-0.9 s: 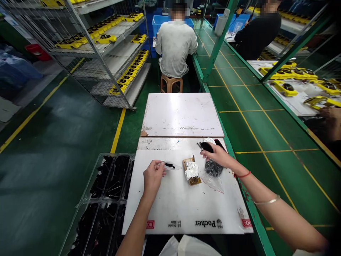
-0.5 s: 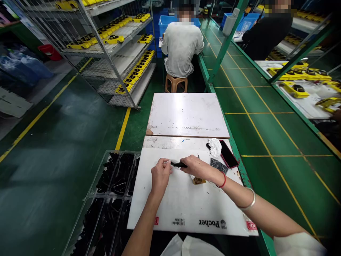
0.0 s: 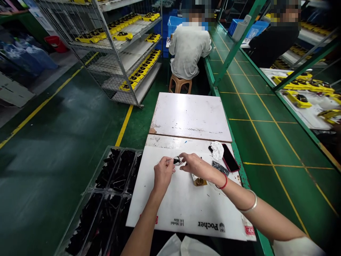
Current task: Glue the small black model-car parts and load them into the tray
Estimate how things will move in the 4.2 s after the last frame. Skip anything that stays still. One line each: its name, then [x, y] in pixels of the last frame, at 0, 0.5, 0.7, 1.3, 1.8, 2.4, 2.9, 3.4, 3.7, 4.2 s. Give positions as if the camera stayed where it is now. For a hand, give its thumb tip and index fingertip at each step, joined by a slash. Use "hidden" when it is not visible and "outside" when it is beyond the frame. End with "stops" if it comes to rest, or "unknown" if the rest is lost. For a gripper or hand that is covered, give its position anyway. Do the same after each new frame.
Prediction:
clear zip bag of flat black parts: [176, 161] [172, 159] [174, 156] [178, 159] [179, 164] [182, 142] [174, 151] stops
clear zip bag full of small black parts: [220, 169] [220, 169] [220, 169] [220, 169] [220, 169] [219, 173] [218, 151] [162, 158] [165, 157] [165, 157]
small flat black model-car part: hidden [211, 147] [211, 149] [220, 142] [182, 162] hidden hidden hidden hidden hidden
left hand: [173, 160]/[173, 161] [165, 153]/[164, 155] [168, 154]/[167, 156] [173, 156]/[171, 158] [175, 161]/[173, 163] [180, 143]/[179, 146] [166, 166]/[165, 165] [155, 169]/[154, 166] [163, 157]/[161, 152] [163, 169]/[159, 160]
right hand: [183, 167]/[181, 160] [209, 149]/[211, 149] [209, 152]/[211, 149] [222, 141]/[222, 144] [186, 166]/[182, 162] [219, 179]/[225, 177] [221, 150]/[222, 145] [169, 161]/[167, 157] [180, 174]/[175, 169] [220, 151]/[222, 150]

